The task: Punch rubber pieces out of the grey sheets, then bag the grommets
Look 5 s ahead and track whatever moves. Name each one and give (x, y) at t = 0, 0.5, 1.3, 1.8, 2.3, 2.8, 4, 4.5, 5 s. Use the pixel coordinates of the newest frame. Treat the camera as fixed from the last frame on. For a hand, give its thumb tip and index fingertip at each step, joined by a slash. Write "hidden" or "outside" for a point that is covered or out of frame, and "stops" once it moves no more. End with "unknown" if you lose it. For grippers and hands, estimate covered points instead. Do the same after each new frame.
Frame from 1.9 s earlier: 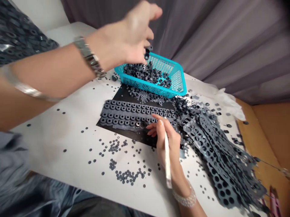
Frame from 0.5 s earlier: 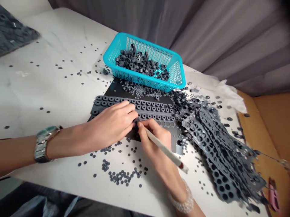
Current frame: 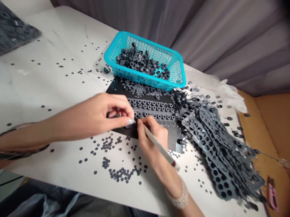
white pen-like punch tool: (159, 145) (163, 169) (149, 164) (170, 132) (158, 134) (136, 149) (164, 134) (158, 134) (144, 139)
black rubber grommet: (135, 119) (131, 107) (126, 101) hidden hidden hidden hidden hidden hidden
left hand: (132, 116)/(129, 121) (128, 107)/(135, 102) (122, 104)/(127, 96) (118, 102)/(125, 103) (126, 114)/(129, 114) (124, 115)/(123, 120) (111, 102)/(129, 96) (118, 105)/(124, 109) (118, 115)/(121, 119)
right hand: (141, 121)/(139, 129) (137, 132)/(133, 137) (125, 133)/(118, 132) (142, 112)/(142, 116) (135, 116)/(134, 124) (131, 119)/(127, 125) (139, 113)/(138, 124) (133, 116)/(132, 123) (129, 117)/(126, 126)

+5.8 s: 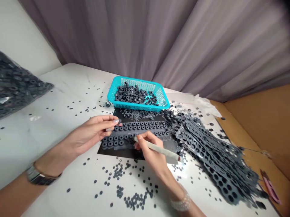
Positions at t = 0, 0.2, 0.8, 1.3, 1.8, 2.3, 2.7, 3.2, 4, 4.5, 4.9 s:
white pen-like punch tool: (159, 149) (163, 155) (152, 166) (149, 169) (182, 141) (176, 140) (185, 141) (158, 146) (151, 157) (158, 150) (154, 149)
grey rubber sheet with rows of grommets: (135, 133) (135, 133) (135, 133) (135, 133) (135, 132) (139, 128) stops
left hand: (117, 121)/(117, 119) (117, 123)/(119, 119) (124, 125)/(126, 114) (126, 105)/(131, 98) (138, 87)/(139, 83) (136, 128)/(141, 124) (133, 128)/(133, 131) (131, 139)/(132, 138) (130, 136)/(128, 141) stops
right hand: (139, 135)/(138, 144) (143, 135)/(142, 144) (132, 147)/(130, 150) (129, 149)/(126, 150) (168, 125)/(165, 132) (166, 124)/(164, 129) (164, 123)/(162, 126) (140, 136)/(138, 144) (136, 139)/(135, 145) (137, 138)/(136, 144) (135, 138)/(133, 143)

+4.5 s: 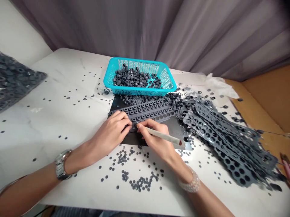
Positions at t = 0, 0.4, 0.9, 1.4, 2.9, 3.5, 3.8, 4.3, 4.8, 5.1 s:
white pen-like punch tool: (163, 136) (158, 136) (159, 134) (157, 134) (155, 138) (174, 132) (174, 132) (173, 133) (158, 137) (156, 138)
black rubber grommet: hidden hidden hidden (132, 128) hidden (128, 117) (125, 116) (125, 120) hidden hidden
left hand: (130, 124)/(131, 128) (130, 124)/(131, 128) (130, 124)/(130, 128) (130, 125)/(130, 128) (122, 114)/(123, 113) (125, 118)/(131, 114) (123, 117)/(130, 116) (122, 116)/(128, 115) (123, 126)/(126, 126) (123, 127)/(126, 129)
right hand: (140, 125)/(138, 131) (138, 125)/(136, 130) (138, 125)/(136, 130) (138, 124)/(135, 130) (138, 126)/(136, 132) (147, 118)/(146, 125) (146, 118)/(146, 124) (144, 120)/(144, 126) (133, 126)/(133, 133) (132, 126)/(130, 132)

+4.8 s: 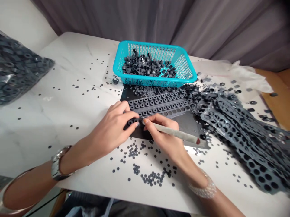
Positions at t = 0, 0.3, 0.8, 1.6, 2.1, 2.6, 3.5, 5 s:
white pen-like punch tool: (174, 133) (172, 135) (162, 147) (171, 136) (161, 134) (181, 128) (167, 132) (163, 130)
black rubber grommet: hidden hidden hidden (137, 122) (134, 115) (131, 107) hidden hidden
left hand: (135, 120)/(138, 119) (134, 121)/(137, 122) (134, 118)/(136, 121) (134, 119)/(135, 123) (131, 113)/(131, 112) (130, 109)/(133, 103) (129, 121)/(129, 120) (126, 121)/(126, 127)
right hand: (146, 120)/(145, 127) (145, 120)/(142, 126) (143, 122)/(140, 128) (143, 120)/(142, 128) (143, 120)/(141, 128) (151, 113)/(150, 123) (138, 120)/(138, 129) (136, 120)/(134, 127)

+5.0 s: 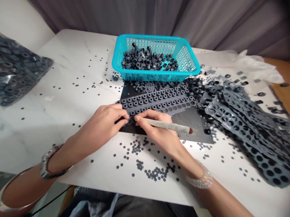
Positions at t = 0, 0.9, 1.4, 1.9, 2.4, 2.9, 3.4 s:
white pen-like punch tool: (165, 125) (177, 123) (181, 124) (176, 124) (161, 131) (154, 143) (167, 129)
black rubber grommet: (131, 120) (130, 114) (129, 110) hidden hidden hidden hidden
right hand: (138, 117)/(136, 123) (144, 111)/(142, 118) (146, 110)/(145, 118) (141, 113)/(141, 121) (131, 120)/(130, 127) (130, 123)/(130, 131) (135, 116)/(134, 123)

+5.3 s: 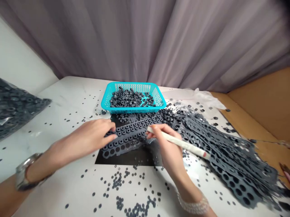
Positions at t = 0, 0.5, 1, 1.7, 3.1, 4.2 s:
white pen-like punch tool: (178, 142) (203, 134) (179, 138) (178, 142) (184, 146) (179, 143)
grey rubber sheet with rows of grommets: (131, 134) (127, 135) (123, 137) (114, 136) (118, 136) (116, 136)
black rubber grommet: hidden hidden hidden (153, 136) (149, 124) hidden
right hand: (153, 126)/(150, 135) (177, 116)/(175, 119) (158, 131)/(158, 135) (157, 135)/(158, 140) stops

